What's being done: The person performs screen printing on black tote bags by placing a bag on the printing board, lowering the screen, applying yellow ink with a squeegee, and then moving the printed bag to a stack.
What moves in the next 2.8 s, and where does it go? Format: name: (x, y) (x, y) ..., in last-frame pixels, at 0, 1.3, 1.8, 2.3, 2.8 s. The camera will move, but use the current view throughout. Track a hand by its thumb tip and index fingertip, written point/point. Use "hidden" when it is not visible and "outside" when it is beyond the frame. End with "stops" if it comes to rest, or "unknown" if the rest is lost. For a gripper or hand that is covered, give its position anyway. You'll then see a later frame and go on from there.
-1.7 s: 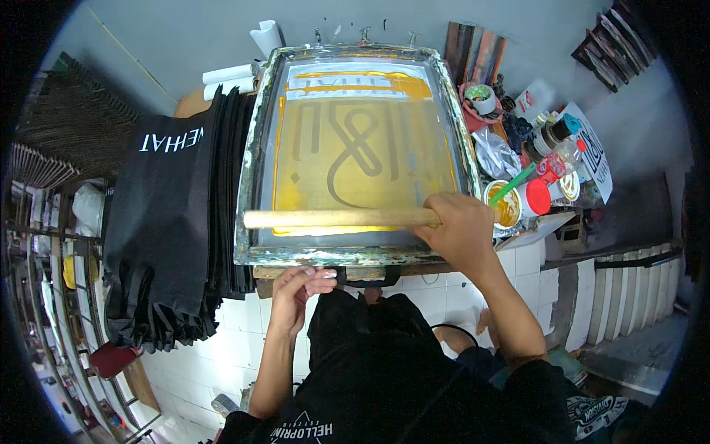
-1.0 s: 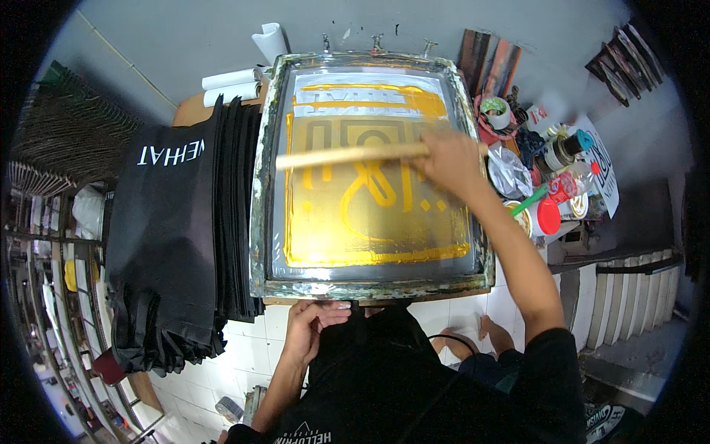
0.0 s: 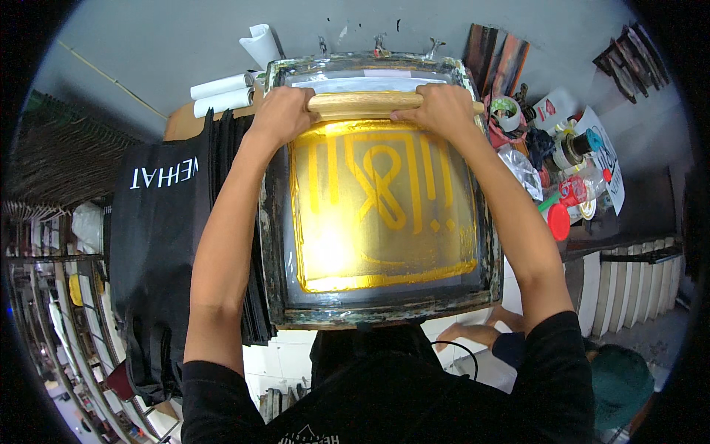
wooden squeegee: (372, 104) (388, 287) (396, 304) hidden hidden
screen printing frame: (379, 186) (379, 186) (386, 185) (366, 22) outside
left hand: (313, 117)/(306, 105) (322, 308)/(319, 286) (318, 321)/(230, 319) (193, 239)/(171, 217) (206, 254)/(202, 256)
right hand: (394, 117)/(424, 102) (431, 291)/(443, 276) (444, 307)/(442, 291) unknown

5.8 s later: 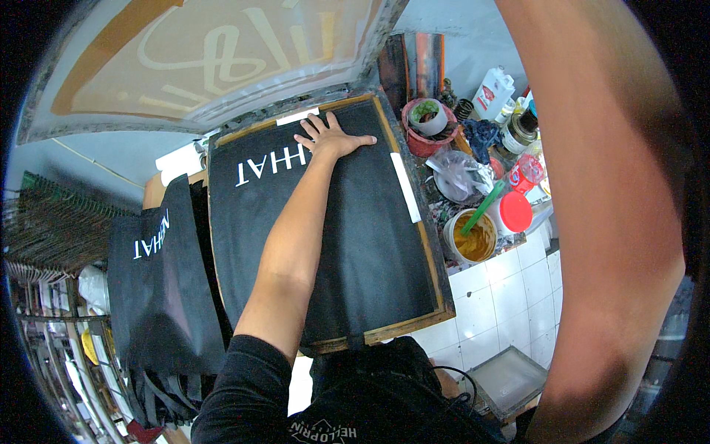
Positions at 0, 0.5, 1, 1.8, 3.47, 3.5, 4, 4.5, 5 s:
wooden squeegee: hidden hidden hidden (327, 300) (289, 143) (288, 142) (283, 154) (290, 204) (312, 307)
screen printing frame: hidden hidden (233, 73) (319, 210) (312, 222) stops
black tote bag: (331, 231) (329, 230) (328, 254) hidden hidden hidden hidden hidden hidden
left hand: (375, 143)/(326, 115) (372, 133)/(326, 106) (229, 150)/(256, 114) (283, 339)/(303, 342) (203, 239)/(207, 233) (203, 221)/(203, 214) (235, 176)/(230, 166) (239, 226)/(231, 218) (253, 327)/(246, 316)

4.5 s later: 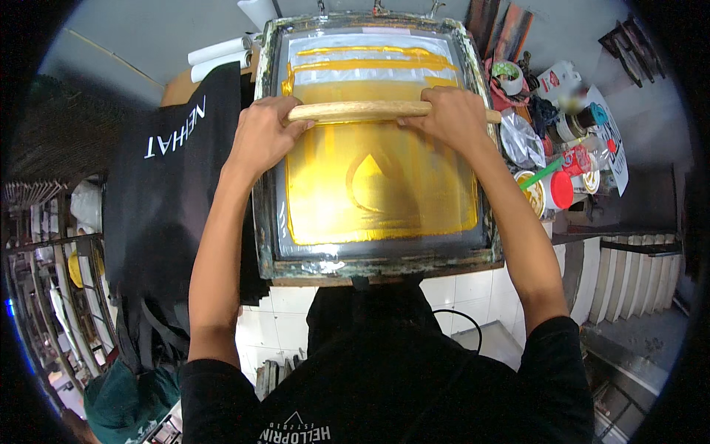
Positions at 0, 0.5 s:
wooden squeegee: (375, 111) (382, 229)
left hand: (310, 121)/(299, 111) (304, 245)/(299, 230)
right hand: (404, 123)/(429, 107) (423, 231)/(437, 215)

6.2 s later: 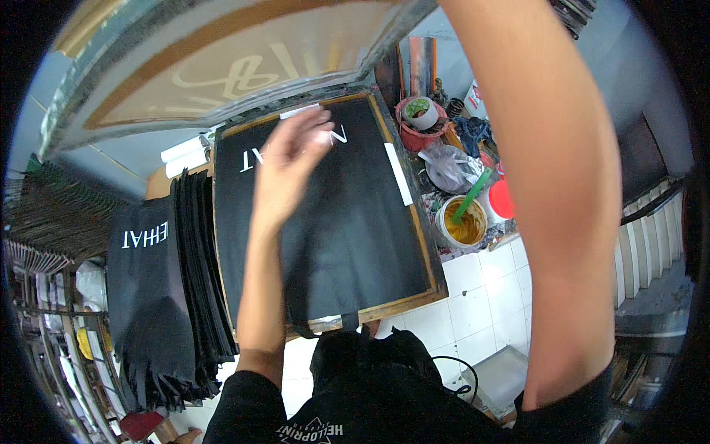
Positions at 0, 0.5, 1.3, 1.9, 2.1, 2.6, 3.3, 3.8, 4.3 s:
wooden squeegee: hidden (299, 257) (326, 292) (308, 209) (294, 161) (282, 143) (293, 193) (312, 286) (325, 296)
screen printing frame: hidden (303, 198) (314, 204) (311, 208) stops
left hand: (327, 136)/(322, 111) (266, 328)/(281, 327) (282, 323)/(296, 325) (274, 330)/(294, 342) (248, 308)/(265, 316) (241, 160)/(233, 148) (248, 213)/(240, 202) (259, 306)/(251, 292) (268, 329)/(205, 303)

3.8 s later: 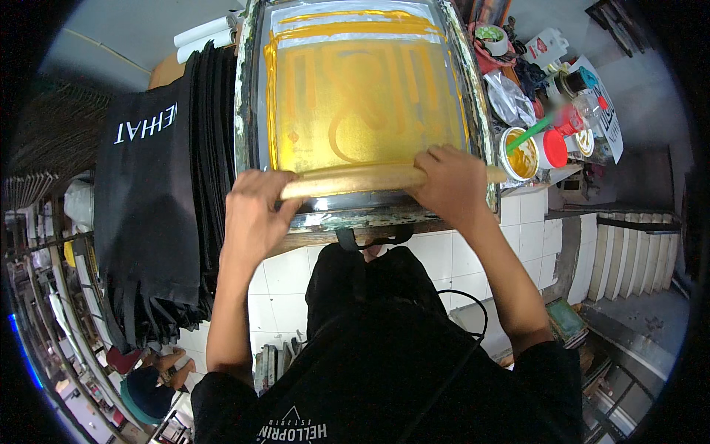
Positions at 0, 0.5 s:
wooden squeegee: (372, 180) (382, 196)
left hand: (299, 199)/(291, 179) (297, 232)/(225, 192)
right hand: (408, 187)/(423, 168) (421, 205)/(424, 187)

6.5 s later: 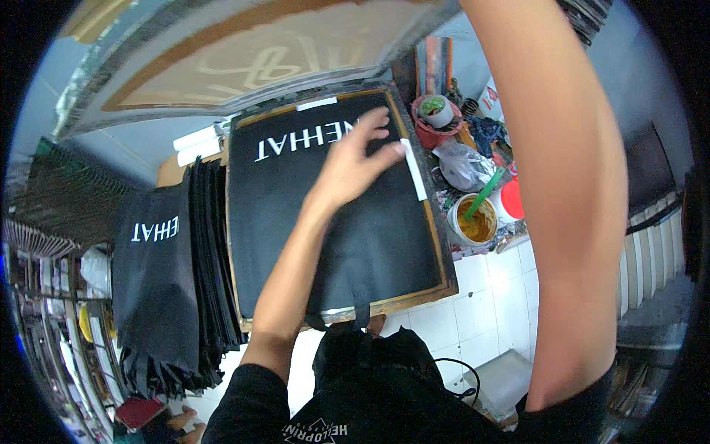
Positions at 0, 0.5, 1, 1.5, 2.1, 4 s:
wooden squeegee: hidden (309, 265) (327, 268) (302, 133) (293, 132) (323, 293)
screen printing frame: (261, 58) (311, 199) (324, 201) (323, 202) (315, 202) (308, 207)
left hand: (395, 155)/(377, 116) (295, 318)/(306, 317) (308, 327)/(316, 319) (300, 329)/(318, 323) (251, 149)/(245, 138) (262, 324)/(181, 299)
right hand: outside (348, 266)/(367, 249) (350, 270)/(360, 253) (315, 141)/(329, 116) (309, 140)/(331, 119) (372, 286)/(362, 272)

